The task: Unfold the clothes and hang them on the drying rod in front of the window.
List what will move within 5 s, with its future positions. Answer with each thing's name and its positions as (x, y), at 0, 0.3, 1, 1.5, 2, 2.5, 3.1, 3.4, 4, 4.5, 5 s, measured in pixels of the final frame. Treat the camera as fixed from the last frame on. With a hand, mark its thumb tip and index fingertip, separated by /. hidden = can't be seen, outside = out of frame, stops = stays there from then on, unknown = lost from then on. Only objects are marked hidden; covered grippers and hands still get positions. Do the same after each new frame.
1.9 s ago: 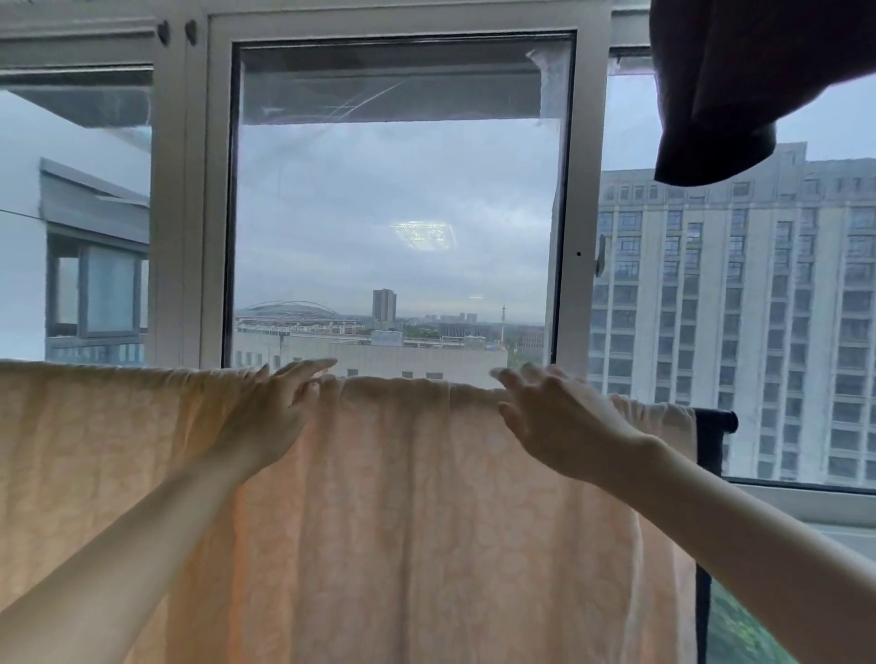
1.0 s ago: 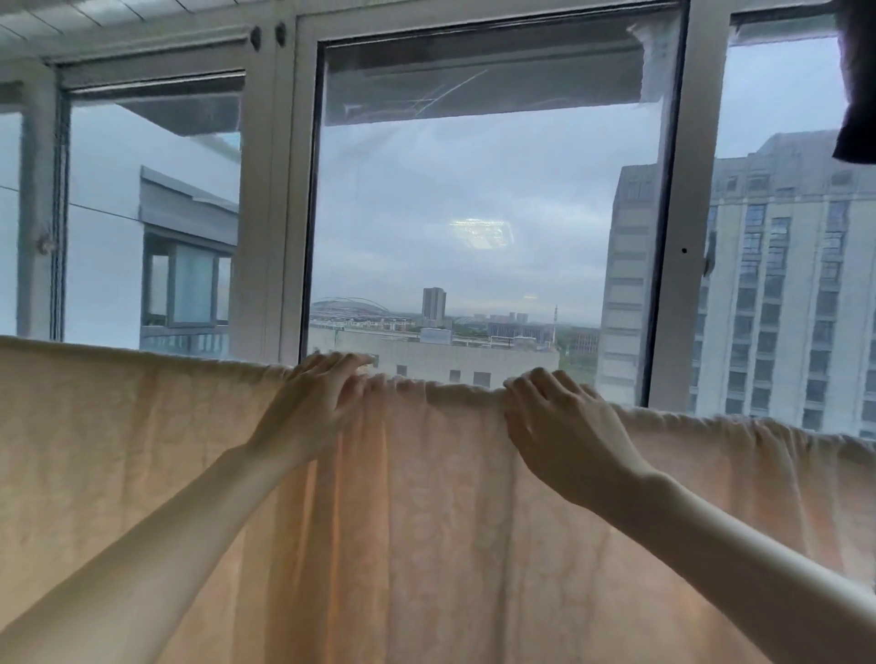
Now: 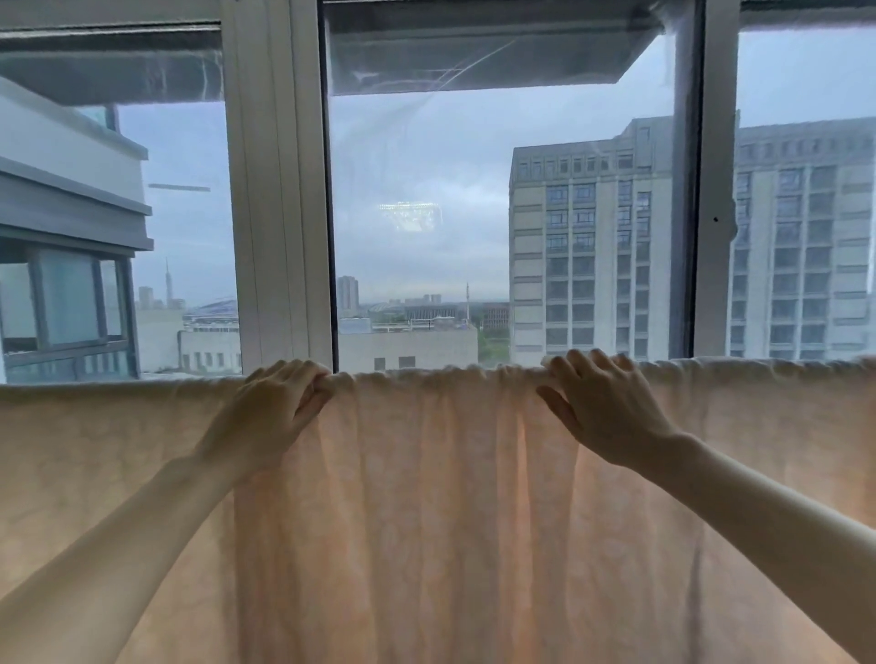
peach sheet with navy trim: (431, 513) (429, 519) (396, 511) (219, 518) (84, 514) (99, 516) (104, 509) (110, 505) (60, 499) outside outside
left hand: (333, 390)/(325, 389) (343, 369)/(335, 372) (327, 377)/(326, 372) (143, 394)/(159, 381) (31, 399)/(43, 393) (107, 400)/(126, 376) (33, 374)/(63, 389) (139, 403)/(157, 375) (3, 388)/(39, 373) outside outside
right hand: (540, 386)/(558, 381) (531, 380)/(540, 368) (478, 385)/(493, 375) (242, 397)/(261, 371) (150, 389)/(193, 384) (188, 376)/(210, 356) (205, 378)/(259, 385) (167, 379)/(208, 387) (126, 374)/(189, 380) outside outside

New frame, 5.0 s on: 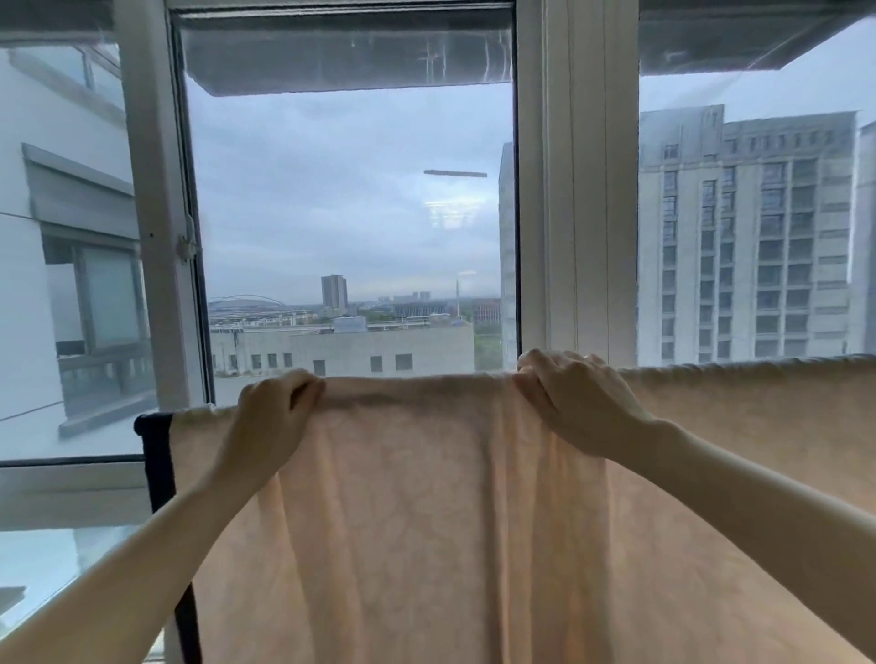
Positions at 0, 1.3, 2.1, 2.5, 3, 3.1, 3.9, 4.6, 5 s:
peach sheet with navy trim: (513, 520) (520, 530) (323, 569) (276, 581) (207, 599) (192, 602) (213, 601) (232, 577) (290, 551)
left hand: (319, 385)/(326, 390) (314, 399)/(310, 395) (152, 445)/(149, 444) (125, 444)/(120, 451) (4, 431)/(5, 437) outside (72, 511)/(118, 508) (70, 458)/(72, 484) (160, 418)/(179, 398)
right hand: (516, 369)/(521, 368) (489, 391)/(501, 378) (237, 415)/(260, 404) (223, 407)/(238, 410) (154, 393)/(157, 405) (129, 395)/(132, 408) (185, 413)/(193, 402) (173, 393)/(183, 400) (257, 402)/(267, 403)

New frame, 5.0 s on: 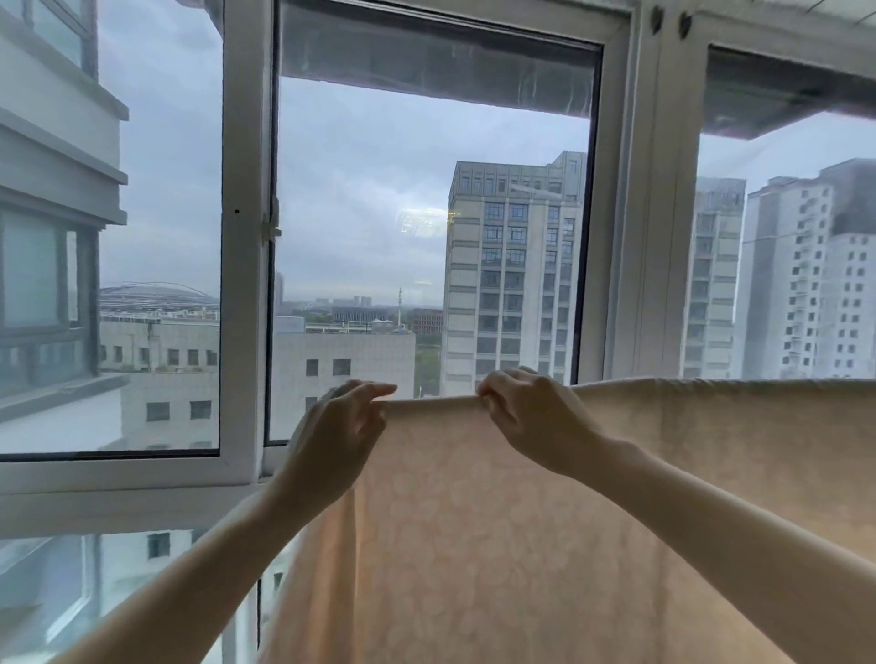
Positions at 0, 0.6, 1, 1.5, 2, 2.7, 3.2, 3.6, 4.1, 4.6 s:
peach sheet with navy trim: (561, 534) (681, 498) (715, 492) (719, 501) (719, 498) (701, 522) (738, 497) (826, 484) (866, 475) (847, 466)
left hand: (385, 404)/(395, 385) (609, 378)/(584, 394) (647, 374)/(638, 371) (666, 389)/(630, 380) (657, 385)/(657, 383) (643, 405)/(635, 393) (733, 377)/(699, 380) (737, 360)/(726, 376) (772, 362)/(754, 385) (782, 358)/(769, 372)
right hand: (485, 393)/(481, 394) (693, 389)/(685, 383) (722, 390)/(725, 392) (725, 430)/(725, 432) (759, 380)/(753, 385) (749, 398)/(746, 391) (824, 387)/(812, 380) (851, 372)/(847, 375) (869, 377)/(864, 377) (857, 349)/(853, 353)

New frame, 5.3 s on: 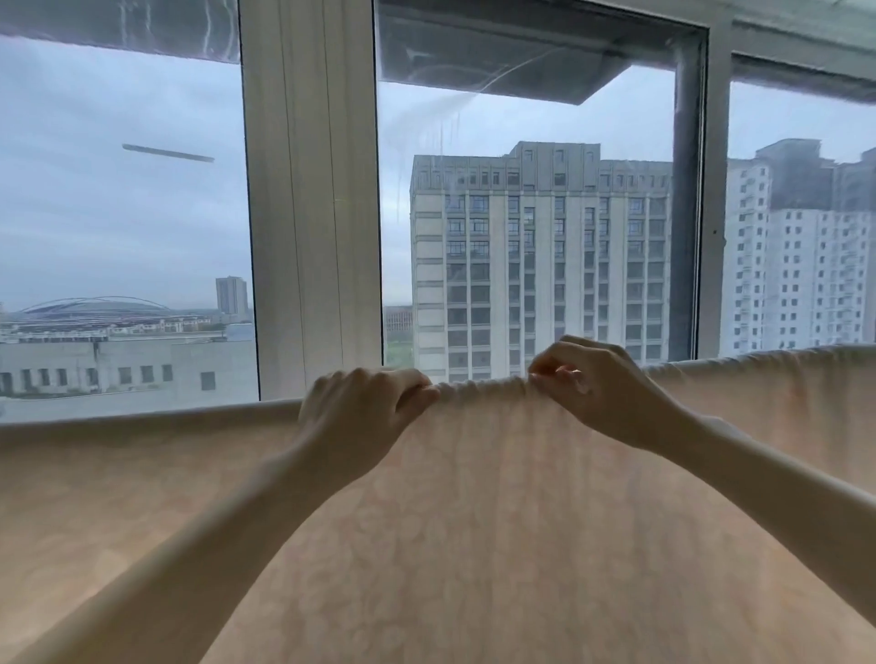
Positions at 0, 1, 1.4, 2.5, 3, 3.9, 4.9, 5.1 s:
peach sheet with navy trim: (438, 523) (633, 494) (668, 491) (725, 480) (767, 465) outside outside outside
left hand: (443, 385)/(431, 385) (599, 368)/(541, 396) (666, 373)/(624, 373) (737, 370)/(696, 370) (791, 354)/(748, 356) outside/(838, 348) outside outside
right hand: (534, 380)/(531, 377) (654, 352)/(648, 353) (711, 364)/(704, 361) (800, 366)/(792, 361) (838, 351)/(828, 350) outside outside outside

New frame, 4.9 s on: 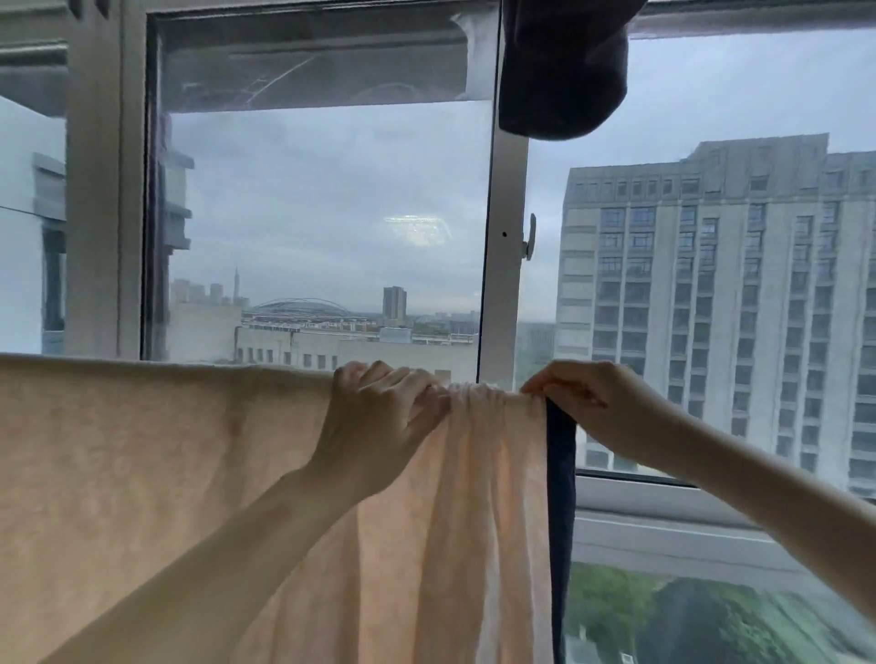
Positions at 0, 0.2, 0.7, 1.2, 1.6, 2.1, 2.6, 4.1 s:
peach sheet with navy trim: (294, 518) (314, 532) (309, 555) (480, 635) (519, 639) (443, 628) (470, 615) (351, 636)
left hand: (452, 391)/(441, 399) (492, 388)/(484, 404) (538, 402)/(529, 391) (719, 435)/(691, 446) (818, 546)/(774, 549) (596, 412)/(582, 402) (529, 393)/(536, 397) (373, 403)/(374, 416)
right hand: (545, 386)/(520, 397) (566, 401)/(546, 408) (574, 362)/(570, 371) (754, 394)/(753, 400) (822, 557)/(832, 559) (666, 590)/(644, 559) (731, 464)/(719, 471) (484, 415)/(488, 404)

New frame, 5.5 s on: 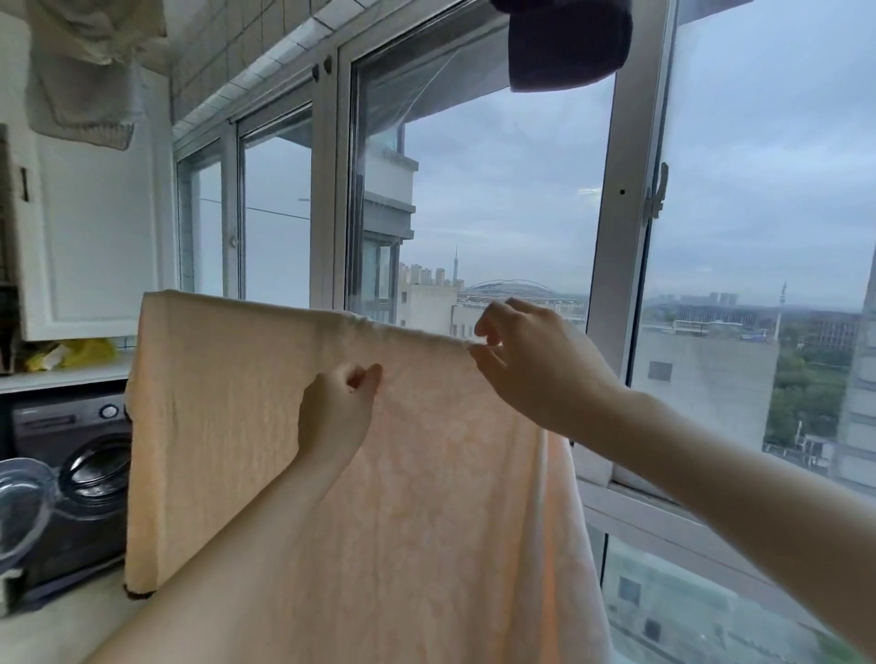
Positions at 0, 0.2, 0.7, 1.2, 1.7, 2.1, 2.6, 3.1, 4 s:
peach sheet with navy trim: (356, 486) (358, 480) (366, 473) (371, 459) (330, 433) (277, 405) (246, 393) (234, 394) (247, 375)
left hand: (376, 363)/(377, 389) (390, 330)/(393, 324) (403, 315)/(408, 322) (409, 323)/(414, 328) (369, 319)/(374, 323) (296, 316)/(310, 305) (282, 303)/(285, 308) (259, 321)/(267, 322) (259, 298)/(281, 310)
right hand: (473, 335)/(476, 328) (493, 330)/(484, 342) (509, 327)/(532, 358) (538, 327)/(562, 361) (435, 339)/(452, 345) (331, 318)/(342, 308) (341, 330)/(324, 313) (305, 342)/(299, 341) (284, 309)/(302, 313)

